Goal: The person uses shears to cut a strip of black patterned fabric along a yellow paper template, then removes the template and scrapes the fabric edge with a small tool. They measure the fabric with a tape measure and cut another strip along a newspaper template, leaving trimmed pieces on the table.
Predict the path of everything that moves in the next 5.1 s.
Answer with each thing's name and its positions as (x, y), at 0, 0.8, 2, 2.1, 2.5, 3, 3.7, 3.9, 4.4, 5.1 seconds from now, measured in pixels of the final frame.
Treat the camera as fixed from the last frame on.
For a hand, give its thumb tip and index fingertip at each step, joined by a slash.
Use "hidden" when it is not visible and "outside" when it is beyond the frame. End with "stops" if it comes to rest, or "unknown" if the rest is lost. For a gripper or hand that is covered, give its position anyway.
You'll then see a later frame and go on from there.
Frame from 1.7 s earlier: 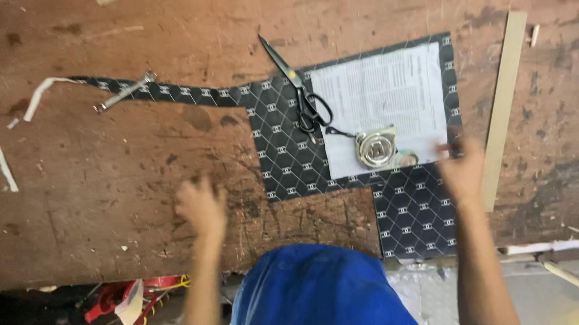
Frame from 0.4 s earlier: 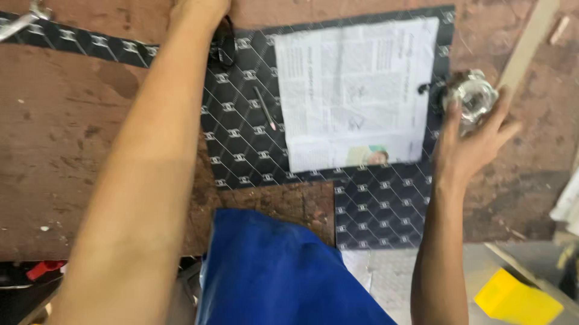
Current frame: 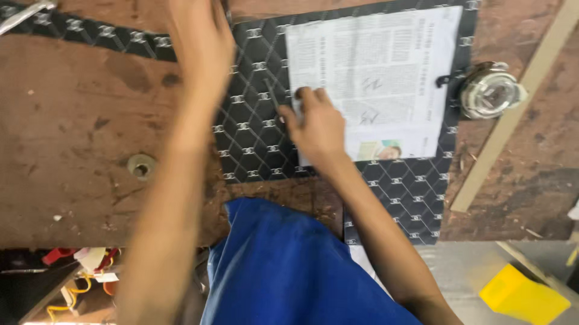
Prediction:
black-handled shears: (220, 4) outside stops
black patterned fabric: (330, 122) (313, 119) (291, 131) (291, 137) (300, 145) stops
newspaper template: (371, 86) (371, 86) (371, 86) (371, 86) (326, 113) (262, 117) (252, 116) (250, 117) (252, 112) (257, 111)
black pen: (273, 97) (452, 167) (418, 239) (417, 234) (404, 153) (361, 150) (358, 146) (358, 149) stops
right hand: (288, 110)/(301, 99) (435, 163)/(458, 154) (401, 233)/(414, 234) (403, 228)/(411, 225) (386, 150)/(403, 144) (335, 154)/(353, 146) (328, 150)/(337, 153) (328, 152)/(335, 154) stops

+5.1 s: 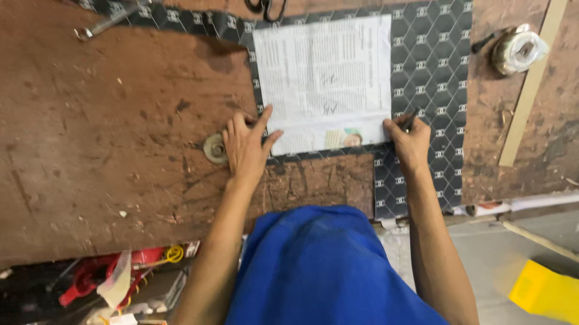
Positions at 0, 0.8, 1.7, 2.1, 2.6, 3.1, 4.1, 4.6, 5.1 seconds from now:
silver wrench: (112, 20) (112, 20) (299, 92) stops
black pen: (411, 120) (330, 108) (330, 109) (331, 109) (329, 110) (329, 113) (400, 126) (406, 125) (408, 123)
left hand: (280, 134)/(270, 108) (195, 74)/(172, 57) (299, 88)/(294, 86) (172, 23)/outside (141, 69)/(127, 46) (282, 121)/(268, 80) (280, 127)/(271, 93) (283, 152)/(276, 117) (279, 153)/(271, 114)
right hand: (387, 123)/(391, 126) (312, 122)/(322, 84) (311, 125)/(324, 87) (311, 126)/(323, 87) (312, 125)/(324, 87) (314, 126)/(326, 89) (374, 138)/(385, 101) (378, 144)/(385, 102) (386, 143)/(389, 102)

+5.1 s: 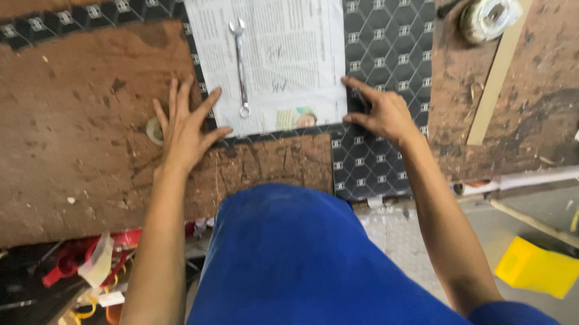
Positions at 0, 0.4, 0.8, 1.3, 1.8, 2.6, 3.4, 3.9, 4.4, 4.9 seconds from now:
black pen: (360, 99) (363, 100) (394, 82) (396, 66) stops
left hand: (231, 133)/(219, 92) (230, 135)/(218, 93) (231, 134)/(218, 92) (229, 133)/(216, 91) (214, 128)/(199, 93) (232, 127)/(216, 94) (189, 139)/(159, 114) (176, 149)/(161, 140) (195, 154)/(176, 133) (229, 163)/(231, 129)
right hand: (345, 121)/(347, 77) (348, 122)/(349, 80) (376, 89)/(380, 76) (400, 78)/(413, 64) (372, 88)/(377, 75) (345, 98)/(357, 69) (374, 81)/(366, 75) (293, 134)/(288, 129) (403, 93)/(398, 76) (448, 37)/outside

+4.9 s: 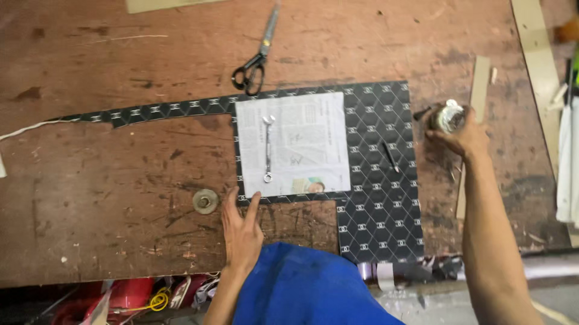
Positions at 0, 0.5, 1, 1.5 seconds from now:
silver tape measure: (449, 118) (380, 192) (288, 264) (260, 283)
left hand: (252, 221)/(257, 193) (307, 239)/(310, 215) (298, 275)/(291, 231) (274, 288)/(257, 243)
right hand: (429, 135)/(466, 106) (378, 219)/(389, 189) (288, 281)/(286, 252) (275, 258)/(278, 251)

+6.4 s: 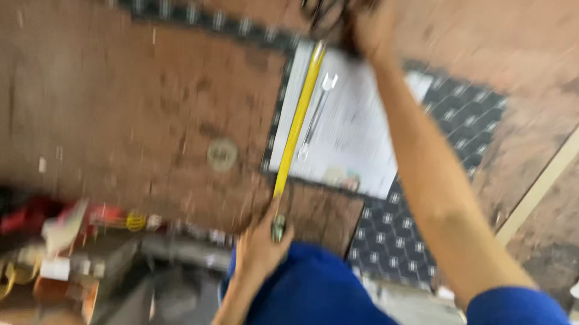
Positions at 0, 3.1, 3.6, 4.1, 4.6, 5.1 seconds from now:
silver tape measure: (278, 228) (280, 225) (280, 225) (246, 250) (179, 222) (217, 223)
left hand: (292, 226)/(276, 192) (294, 224)/(277, 191) (294, 223)/(277, 189) (257, 242)/(237, 210) (197, 218)/(132, 188) (224, 225)/(220, 174)

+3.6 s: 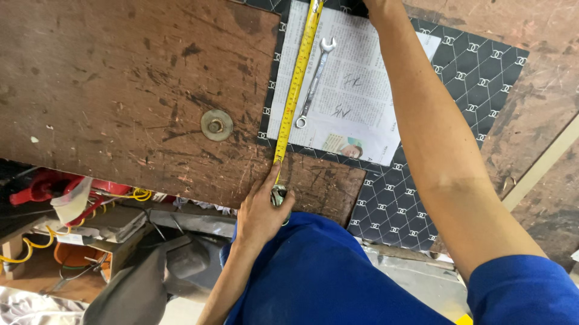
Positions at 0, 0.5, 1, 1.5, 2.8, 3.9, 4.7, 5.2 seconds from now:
silver tape measure: (279, 196) (245, 221) (177, 194) (216, 195) (229, 120) (231, 125) (230, 129) (226, 127)
left hand: (292, 194)/(275, 161) (256, 213)/(235, 182) (194, 190)/(127, 161) (222, 197)/(216, 146) (240, 132)/(255, 111) (238, 141)/(257, 116) stops

